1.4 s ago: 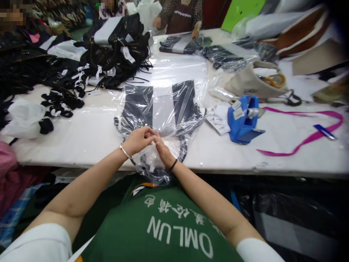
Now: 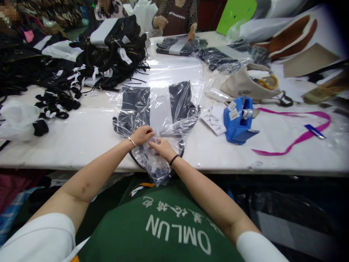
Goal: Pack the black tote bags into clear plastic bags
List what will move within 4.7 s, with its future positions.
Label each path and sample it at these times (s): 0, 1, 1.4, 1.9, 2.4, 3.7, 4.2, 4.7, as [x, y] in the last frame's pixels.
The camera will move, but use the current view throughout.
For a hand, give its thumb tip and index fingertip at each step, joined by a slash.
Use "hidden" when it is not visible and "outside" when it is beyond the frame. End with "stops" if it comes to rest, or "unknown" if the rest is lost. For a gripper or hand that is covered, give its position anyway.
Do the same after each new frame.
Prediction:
black tote bag in clear plastic: [158, 111] [153, 114] [152, 112] [152, 114] [156, 119] [155, 114] stops
right hand: [150, 144]/[150, 146] [268, 125]/[258, 127] [256, 137]/[250, 140] [253, 132]/[262, 126] [247, 147]/[269, 141] [161, 133]/[166, 132] [163, 135]/[162, 128] [173, 140]/[172, 141]

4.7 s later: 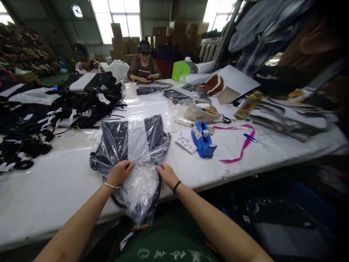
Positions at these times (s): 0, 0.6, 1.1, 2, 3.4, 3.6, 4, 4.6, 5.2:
black tote bag in clear plastic: [135, 146] [114, 152] [116, 156] [114, 162] [115, 162] [115, 161] [115, 158] [116, 163] [121, 165]
left hand: [132, 165]/[130, 170] [150, 151]/[146, 146] [144, 162]/[147, 159] [152, 176]/[157, 165] [154, 176]/[156, 168] [154, 174]/[157, 166] [152, 169]/[158, 162] [144, 183]/[151, 172] [104, 210]/[118, 206]
right hand: [156, 167]/[156, 169] [169, 159]/[166, 158] [156, 162]/[156, 159] [159, 167]/[159, 174] [159, 166]/[162, 170] [160, 166]/[164, 170] [162, 170]/[165, 170] [154, 159]/[155, 164] [144, 165]/[145, 162]

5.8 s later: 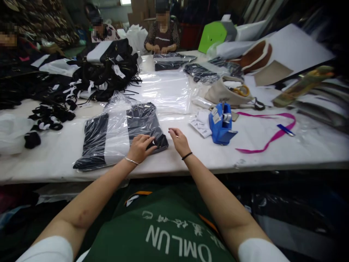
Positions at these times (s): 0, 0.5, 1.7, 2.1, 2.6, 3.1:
black tote bag in clear plastic: [118, 137] [116, 139] [109, 142] [110, 143] [113, 141] [111, 143]
left hand: [152, 146]/[153, 138] [149, 152]/[153, 145] [149, 162]/[153, 151] [151, 168]/[157, 161] stops
right hand: [170, 131]/[168, 132] [159, 139]/[159, 143] [152, 144]/[153, 153] [167, 147]/[169, 149] [233, 121]/[228, 125] [227, 141]/[230, 147]

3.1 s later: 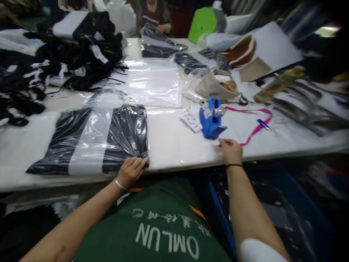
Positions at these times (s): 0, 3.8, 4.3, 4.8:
black tote bag with white paper band: [72, 24] [72, 24] [72, 24] [63, 12]
left hand: [143, 166]/[148, 157] [87, 94]/[88, 89] [86, 68]/[79, 63] [52, 14]/[48, 13]
right hand: [216, 135]/[218, 140] [113, 140]/[105, 141] unknown

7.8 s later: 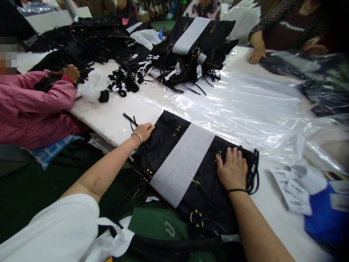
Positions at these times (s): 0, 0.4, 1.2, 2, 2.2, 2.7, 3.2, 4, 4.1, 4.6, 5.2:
black tote bag with white paper band: [183, 164] [184, 163] [190, 162] stops
left hand: [154, 128]/[152, 131] [140, 121]/[140, 118] [195, 169]/[198, 157] [226, 226]/[242, 221] [230, 214]/[229, 196] [224, 203]/[215, 190] [223, 200]/[213, 185] [189, 200]/[207, 192] [192, 199]/[209, 193] [207, 187]/[216, 177] [223, 187]/[214, 184]
right hand: [218, 157]/[230, 148] [218, 157]/[229, 148] [292, 198]/[283, 188] [253, 242]/[251, 236] [252, 208]/[248, 192] [191, 228]/[191, 209] outside/[206, 254] [213, 219]/[201, 204] [207, 240]/[198, 216] [268, 252]/[261, 240] [220, 197]/[223, 181]

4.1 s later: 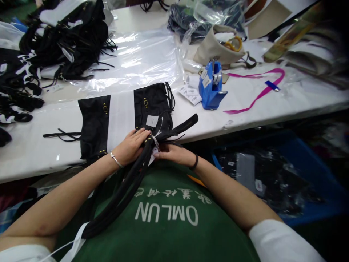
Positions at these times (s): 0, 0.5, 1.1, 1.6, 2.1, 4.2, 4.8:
black tote bag with white paper band: [122, 122] [122, 122] [122, 122] [122, 122] [122, 122] [133, 134] [130, 134]
left hand: [143, 145]/[151, 133] [149, 130]/[151, 120] [154, 122]/[152, 125] [149, 129]/[148, 118] [145, 122]/[142, 112] [92, 102]/[91, 111] [109, 106]/[102, 99]
right hand: [153, 155]/[150, 150] [174, 130]/[174, 129] [158, 129]/[156, 119] [154, 121]/[152, 118] [152, 121]/[150, 111] unknown

